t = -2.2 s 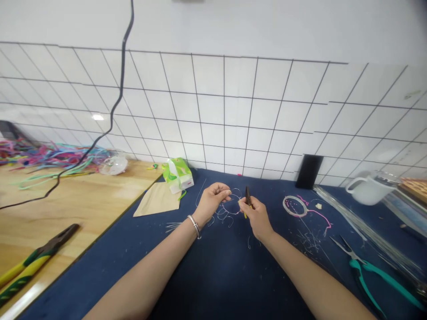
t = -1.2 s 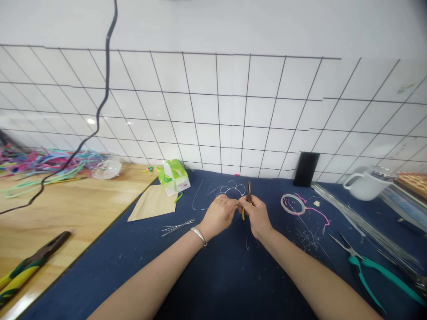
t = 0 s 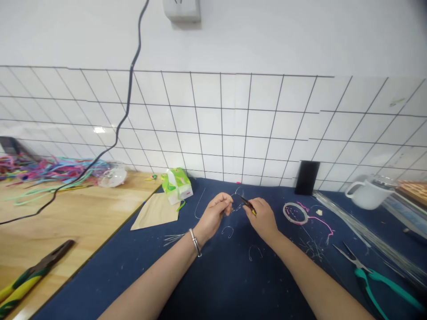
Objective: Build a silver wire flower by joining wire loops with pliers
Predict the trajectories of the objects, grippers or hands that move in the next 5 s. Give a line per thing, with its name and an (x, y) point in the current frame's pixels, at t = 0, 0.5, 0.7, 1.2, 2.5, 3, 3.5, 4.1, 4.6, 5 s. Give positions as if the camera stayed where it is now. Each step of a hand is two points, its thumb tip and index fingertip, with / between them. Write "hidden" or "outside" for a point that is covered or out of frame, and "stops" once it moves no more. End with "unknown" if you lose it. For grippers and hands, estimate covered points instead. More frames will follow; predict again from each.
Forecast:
silver wire flower: (235, 201) (235, 203) (236, 204) (239, 209) stops

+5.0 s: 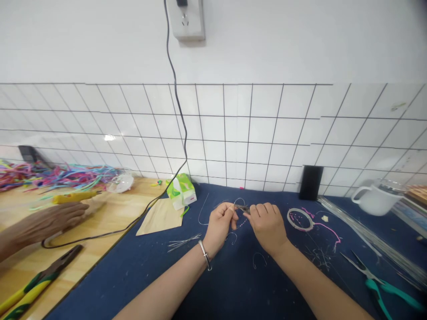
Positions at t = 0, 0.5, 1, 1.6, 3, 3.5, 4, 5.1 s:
silver wire flower: (239, 214) (239, 211) (240, 212) (240, 212) (240, 222) (240, 234) (239, 240) (241, 231)
left hand: (234, 207)/(238, 212) (232, 204)/(236, 209) (235, 206)/(239, 210) (234, 206)/(237, 212) (234, 205)/(237, 212) (237, 215)/(234, 223) (239, 219)/(237, 226) (239, 212)/(240, 219)

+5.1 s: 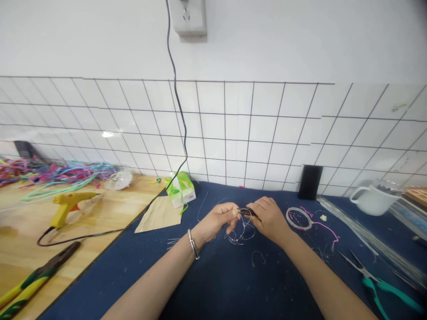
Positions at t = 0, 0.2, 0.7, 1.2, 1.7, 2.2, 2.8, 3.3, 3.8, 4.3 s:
small yellow-handled pliers: (251, 212) (262, 203) (252, 208) (250, 208) (248, 209) (252, 208) (254, 213) stops
silver wire flower: (241, 229) (241, 222) (240, 210) (241, 210) (240, 210) (242, 211) (241, 227) (239, 240) (238, 238) (237, 234)
left hand: (238, 210)/(239, 217) (236, 206)/(239, 211) (235, 203)/(238, 206) (237, 205)/(241, 210) (236, 206)/(239, 212) (236, 204)/(238, 209) (235, 210)/(235, 217) (237, 218)/(235, 226) (237, 217)/(236, 224) (237, 213)/(237, 221)
right hand: (248, 215)/(248, 208) (257, 204)/(258, 199) (253, 211)/(260, 213) (252, 212)/(258, 213) (254, 212)/(255, 212) (252, 210)/(256, 208) (246, 217)/(250, 215) (249, 218)/(249, 213) (249, 218)/(249, 211) (250, 217)/(251, 209)

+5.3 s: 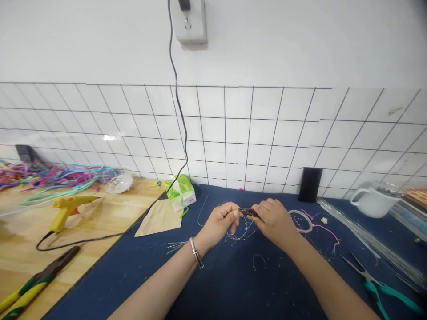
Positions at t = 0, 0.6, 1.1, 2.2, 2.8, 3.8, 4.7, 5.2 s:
small yellow-handled pliers: (252, 212) (262, 205) (253, 210) (261, 206) (259, 211) (252, 220) (254, 225) (254, 228)
silver wire flower: (242, 228) (245, 217) (241, 210) (247, 229) (247, 234) (233, 229) (248, 261) (228, 263)
left hand: (240, 210)/(241, 218) (239, 208)/(241, 212) (235, 205)/(238, 206) (245, 215)/(249, 219) (247, 219)/(249, 226) (233, 209)/(230, 216) (237, 229)/(246, 236) (229, 244)/(232, 245)
right hand: (251, 216)/(255, 213) (259, 207)/(262, 205) (253, 213)/(261, 214) (256, 208)/(256, 212) (255, 216)/(259, 221) (251, 223)/(257, 223) (250, 231)/(250, 236) (239, 242)/(239, 247)

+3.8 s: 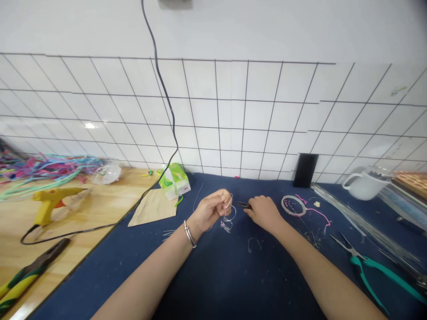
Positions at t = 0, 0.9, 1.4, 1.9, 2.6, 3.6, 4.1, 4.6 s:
silver wire flower: (228, 216) (243, 246) (224, 248) (226, 243) (225, 244) (227, 244) (228, 249) (226, 253)
left hand: (228, 197)/(225, 204) (232, 216)/(241, 222) (225, 231)/(228, 231) (225, 231)/(224, 229) (224, 229)/(223, 230) (223, 227)/(224, 231) (227, 234)/(228, 232) (226, 229)/(229, 235)
right hand: (246, 209)/(253, 209) (245, 217)/(245, 222) (235, 228)/(235, 232) (236, 223)/(236, 229) (235, 227)/(233, 229) (237, 224)/(237, 230) (237, 225)/(236, 231) (233, 229)/(232, 234)

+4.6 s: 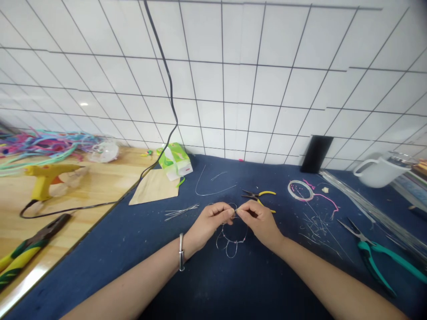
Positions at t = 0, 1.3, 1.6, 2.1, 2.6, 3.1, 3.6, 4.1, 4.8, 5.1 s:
silver wire flower: (233, 234) (236, 227) (234, 230) (230, 232) (227, 236) (230, 231) (232, 233) (233, 235) (238, 226) (239, 224)
left hand: (233, 210)/(236, 217) (229, 207)/(229, 212) (229, 207)/(229, 210) (228, 207)/(228, 212) (228, 207)/(227, 213) (227, 205)/(225, 211) (229, 206)/(228, 212) (231, 209)/(231, 213) (230, 207)/(231, 209) (230, 209)/(230, 212)
right hand: (241, 210)/(239, 216) (241, 213)/(237, 216) (240, 215)/(236, 218) (238, 217)/(233, 217) (237, 220)/(232, 218) (239, 217)/(235, 218) (238, 217)/(235, 211) (240, 216)/(239, 220) (243, 210)/(244, 216) (245, 206)/(247, 213)

